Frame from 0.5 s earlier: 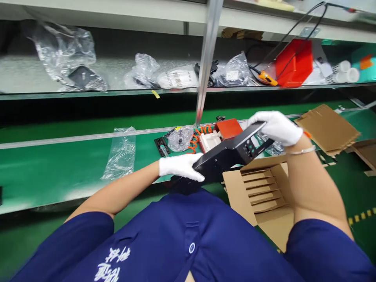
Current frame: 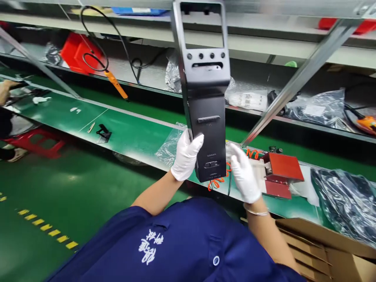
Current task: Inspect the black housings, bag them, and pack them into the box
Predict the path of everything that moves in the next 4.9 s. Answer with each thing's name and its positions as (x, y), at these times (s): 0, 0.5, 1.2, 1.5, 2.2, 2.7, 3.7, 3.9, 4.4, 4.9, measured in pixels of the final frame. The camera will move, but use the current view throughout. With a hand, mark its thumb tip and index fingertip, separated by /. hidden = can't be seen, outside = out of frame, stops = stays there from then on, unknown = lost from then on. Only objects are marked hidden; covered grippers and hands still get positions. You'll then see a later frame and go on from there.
black plastic housing: (204, 98) (180, 104) (181, 96) (180, 93) (177, 96) (183, 103) (192, 98) (194, 95) (197, 116) (212, 142)
left hand: (205, 134)/(205, 129) (190, 135)/(187, 136) (192, 126)/(191, 127) (196, 129)/(190, 129) (199, 131)/(188, 125) (184, 120)/(188, 118) (199, 136)/(194, 132) (198, 132)/(195, 127) (193, 129)/(196, 126) (206, 137)/(214, 141)
right hand: (233, 156)/(232, 143) (202, 155)/(212, 144) (208, 163)/(219, 153) (202, 158)/(217, 152) (204, 156)/(216, 153) (226, 157)/(227, 147) (214, 154)/(218, 139) (221, 155)/(217, 141) (232, 164)/(221, 149) (223, 183)/(223, 159)

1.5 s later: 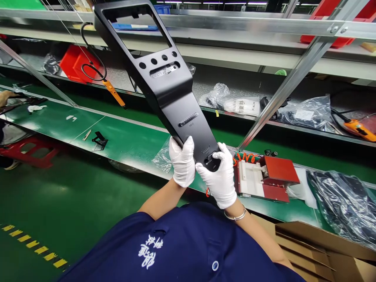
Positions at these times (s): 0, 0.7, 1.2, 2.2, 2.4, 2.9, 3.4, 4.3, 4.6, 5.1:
black plastic housing: (175, 102) (173, 104) (178, 110) (187, 106) (189, 104) (192, 123) (207, 147) (202, 138) (186, 118) (180, 110)
left hand: (191, 135)/(186, 135) (194, 138)/(184, 131) (180, 127)/(183, 125) (194, 141)/(189, 138) (193, 138)/(190, 133) (189, 135)/(192, 132) (201, 143)/(210, 146) (195, 138)/(199, 139) (188, 139)/(187, 135) (196, 146)/(184, 143)
right hand: (198, 163)/(213, 157) (200, 161)/(211, 158) (221, 162)/(222, 151) (209, 159)/(213, 144) (217, 160)/(212, 146) (227, 168)/(216, 154) (218, 187)/(219, 163) (225, 179)/(222, 161) (221, 176)/(220, 158) (210, 179)/(214, 169)

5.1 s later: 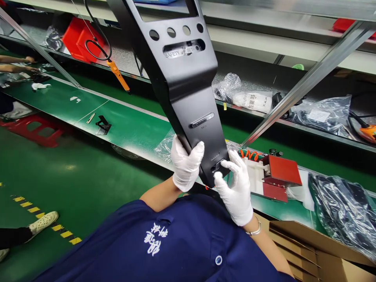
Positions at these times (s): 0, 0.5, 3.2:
black plastic housing: (191, 98) (189, 96) (213, 142)
left hand: (205, 138)/(191, 134) (205, 141)/(189, 134) (201, 149)/(206, 144)
right hand: (215, 173)/(220, 164) (220, 167)/(228, 155) (246, 175)/(243, 162)

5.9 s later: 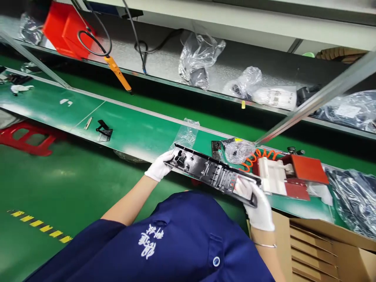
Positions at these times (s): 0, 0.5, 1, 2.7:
black plastic housing: (211, 174) (222, 192) (202, 182) (270, 183)
clear plastic bag: (186, 137) (182, 141) (185, 141) (268, 178)
left hand: (175, 157)/(177, 150) (180, 161)/(181, 158) (190, 154)/(190, 154) (265, 208)/(263, 192)
right hand: (251, 183)/(245, 175) (235, 221)/(236, 219) (220, 195)/(224, 194) (282, 261)/(277, 252)

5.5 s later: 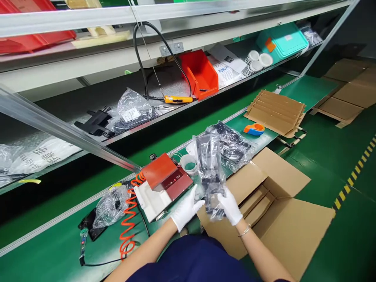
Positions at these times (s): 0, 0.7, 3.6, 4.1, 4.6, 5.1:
black plastic housing: (210, 174) (193, 179) (126, 224) (120, 233) (109, 236) hidden
clear plastic bag: (210, 171) (191, 177) (118, 224) (113, 234) (101, 239) (88, 240)
bagged black housing: hidden (214, 148) hidden hidden (125, 237) (95, 260)
right hand: (215, 192)/(215, 185) (249, 168)/(248, 163) unknown

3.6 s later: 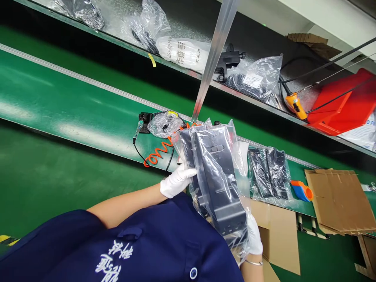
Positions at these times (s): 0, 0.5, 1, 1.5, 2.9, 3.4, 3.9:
black plastic housing: (191, 161) (184, 163) (179, 157) hidden (217, 180) (250, 179) (255, 171)
clear plastic bag: (187, 155) (180, 158) (175, 154) (169, 145) (217, 179) (251, 178) (256, 169)
bagged black housing: hidden hidden (211, 182) (207, 185) (283, 214) (292, 241) (303, 270)
left hand: (199, 171)/(203, 158) (194, 174)/(199, 168) (192, 174)/(197, 166) (191, 173)/(195, 163) (218, 177)/(217, 173) (265, 168)/(261, 168) unknown

